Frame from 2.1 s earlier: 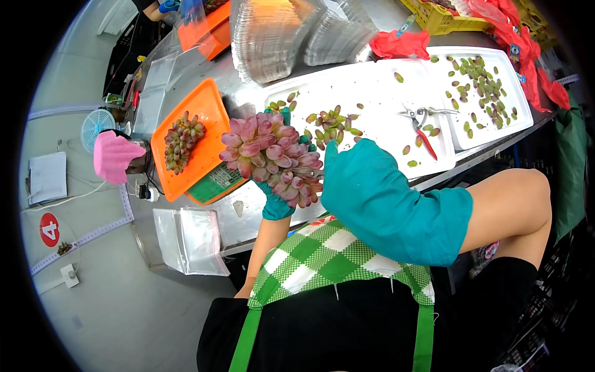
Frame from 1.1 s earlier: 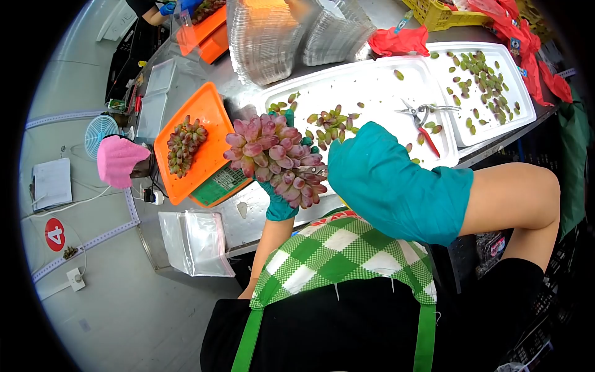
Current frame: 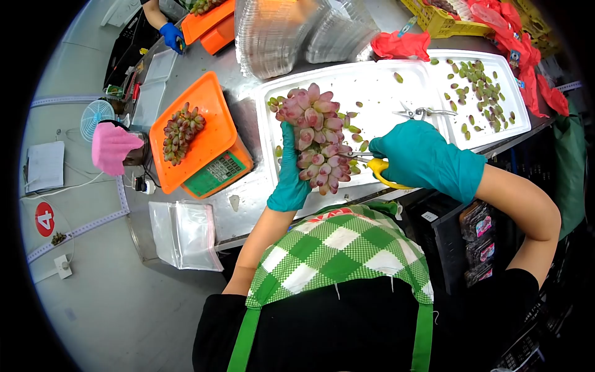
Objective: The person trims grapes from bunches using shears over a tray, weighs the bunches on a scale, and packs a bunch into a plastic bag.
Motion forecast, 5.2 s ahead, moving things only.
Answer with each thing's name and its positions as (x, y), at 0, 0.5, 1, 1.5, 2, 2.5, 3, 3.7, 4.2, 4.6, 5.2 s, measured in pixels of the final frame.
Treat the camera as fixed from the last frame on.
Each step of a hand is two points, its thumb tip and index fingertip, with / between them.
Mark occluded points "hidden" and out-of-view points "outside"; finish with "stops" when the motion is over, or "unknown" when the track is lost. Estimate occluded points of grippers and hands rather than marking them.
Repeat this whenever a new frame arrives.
large pink-purple grape bunch: (304, 144) (313, 146) (327, 148) (328, 150) (331, 152) (315, 148) (313, 148) (323, 149) (323, 143) (325, 146) (329, 146)
yellow and teal handled scissors: (372, 163) (373, 174) (369, 171) (356, 165) (361, 167) (367, 168) (371, 157) (366, 146) (369, 155) (365, 140) (364, 136)
right hand: (379, 171)/(381, 154) (379, 181)/(382, 167) (397, 176)/(394, 167) (388, 172)/(390, 171) (381, 181)/(384, 172) (383, 179)/(386, 165) (382, 168)/(390, 158) (377, 162)/(378, 143) (373, 168)/(379, 152) (371, 150)/(379, 137) (386, 135)/(382, 120)

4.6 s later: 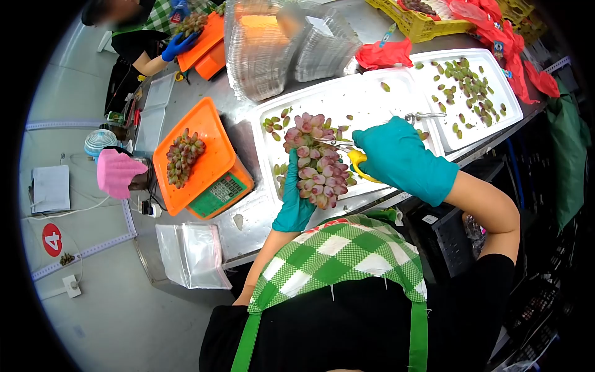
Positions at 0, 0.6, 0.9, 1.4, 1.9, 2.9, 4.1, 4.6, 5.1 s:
large pink-purple grape bunch: (317, 160) (320, 160) (321, 159) (320, 159) (319, 159) (315, 155) (294, 162) (288, 160) (287, 155)
yellow and teal handled scissors: (352, 151) (350, 147) (343, 142) (353, 148) (359, 150) (352, 157) (390, 174) (379, 173) (384, 154)
right hand: (359, 159)/(365, 146) (371, 143)/(366, 130) (371, 139)/(363, 128) (356, 157)/(361, 142) (364, 157)/(358, 132) (355, 165)/(356, 150) (394, 177)/(401, 167) (385, 176)/(386, 162) (371, 171)/(367, 142)

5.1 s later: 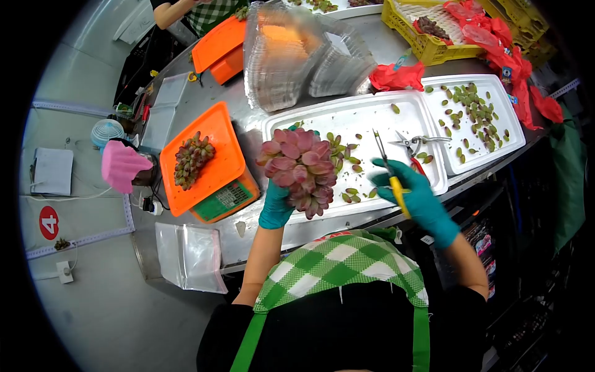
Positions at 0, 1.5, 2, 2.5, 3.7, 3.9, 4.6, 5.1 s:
large pink-purple grape bunch: (299, 170) (304, 191) (311, 196) (315, 195) (319, 195) (318, 197) (318, 197) (322, 193)
yellow and teal handled scissors: (392, 177) (383, 148) (346, 160) (347, 167) (352, 169) (352, 172) (356, 170) (360, 170)
left hand: (284, 182)/(295, 152) (265, 164)/(302, 151) (280, 164)/(315, 157) (288, 165)/(320, 158) (300, 179)/(321, 167) (303, 178)/(324, 167) (302, 175)/(325, 166) (297, 183)/(324, 166)
right hand: (379, 193)/(377, 164) (398, 148)/(364, 119) (368, 141)/(323, 134) (379, 157)/(335, 138) (379, 161)/(360, 136) (374, 162)/(350, 139) (378, 158)/(363, 142) (387, 163)/(361, 144)

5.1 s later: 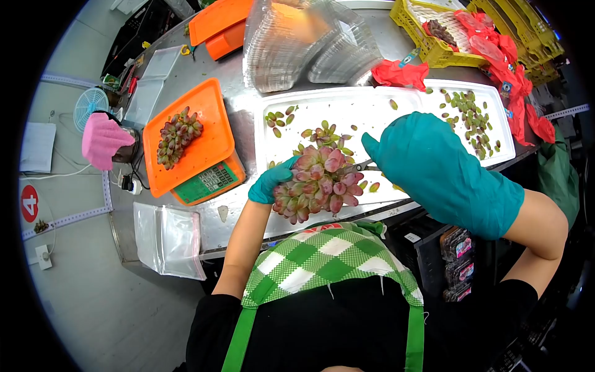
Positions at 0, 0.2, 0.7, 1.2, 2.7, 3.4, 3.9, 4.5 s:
large pink-purple grape bunch: (318, 183) (317, 183) (320, 185) hidden (294, 171) hidden hidden hidden
yellow and teal handled scissors: (370, 166) (372, 167) (373, 171) (365, 171) (384, 158) (375, 186) stops
right hand: (399, 161)/(374, 138) (411, 161)/(395, 143) (407, 172)/(402, 161) (388, 178)/(393, 170) (392, 165)/(378, 138) (419, 187)/(414, 179) (403, 192)/(392, 176) (397, 190)/(387, 174)

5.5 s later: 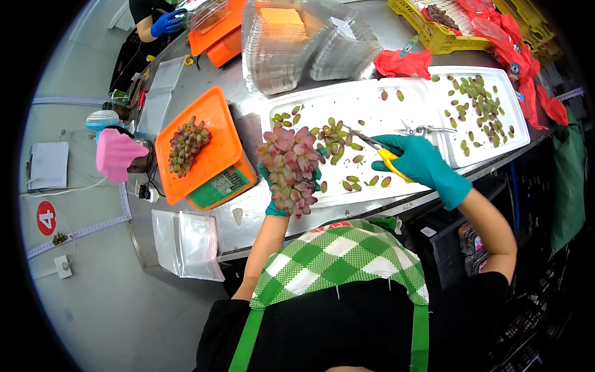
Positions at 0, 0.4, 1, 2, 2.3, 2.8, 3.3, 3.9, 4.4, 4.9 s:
large pink-purple grape bunch: (291, 170) (295, 149) (334, 152) (311, 172) (288, 171) (273, 153) (204, 176) (213, 214) (185, 220) (181, 214)
yellow and teal handled scissors: (381, 151) (378, 172) (370, 150) (367, 145) (373, 156) (392, 161) (389, 156) (393, 163) stops
left hand: (268, 148)/(299, 134) (270, 148)/(305, 136) (320, 147)/(305, 118) (272, 166)/(310, 147) (252, 169)/(283, 147) (236, 151)/(265, 129) (182, 185)/(194, 156) (181, 216)/(182, 192) (155, 224)/(155, 202) (160, 210)/(155, 198)
right hand: (373, 165)/(377, 145) (370, 179)/(380, 166) (357, 149)/(348, 139) (348, 159)/(350, 135) (365, 171)/(378, 152) (386, 171)/(400, 162) (385, 165)/(397, 153) (393, 166)/(401, 157) (185, 165)/(151, 151) (169, 155)/(178, 147)

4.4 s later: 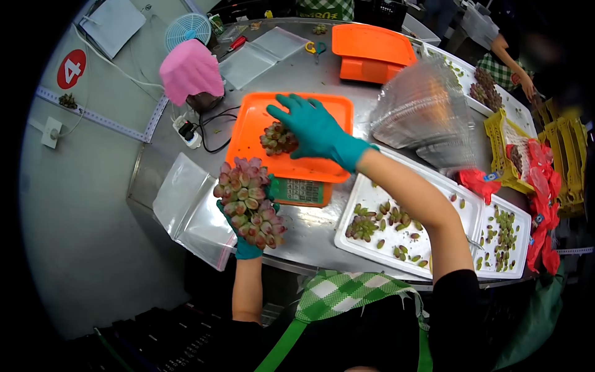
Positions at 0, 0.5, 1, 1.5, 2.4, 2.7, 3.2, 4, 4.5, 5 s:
large pink-purple grape bunch: (249, 202) (244, 191) (256, 137) (278, 135) (275, 131) (275, 131) (275, 131) (275, 131) (282, 127) (271, 136)
smaller green-purple grape bunch: (288, 136) (298, 131) (352, 150) (408, 210) (397, 202) (399, 199) stops
red-handled pruning shears: (457, 244) (457, 244) (457, 244) (457, 244) (457, 244) (457, 244) (457, 244) (457, 244) (473, 241) (358, 189)
left hand: (222, 186)/(233, 162) (232, 174)/(229, 156) (235, 118)/(255, 117) (282, 127)/(288, 113) (327, 252)/(328, 245) (330, 251)/(331, 244) (335, 245)/(336, 238) (343, 224)/(342, 214) (304, 138)/(311, 100) (305, 137)/(314, 127)
right hand: (296, 152)/(273, 110) (280, 127)/(283, 124) (357, 119)/(328, 123) (423, 196)/(403, 187) (411, 198)/(408, 196) (416, 215)/(424, 204) (449, 260)/(469, 251) (449, 265)/(477, 235) (462, 256)/(479, 244) (354, 222)/(346, 206)

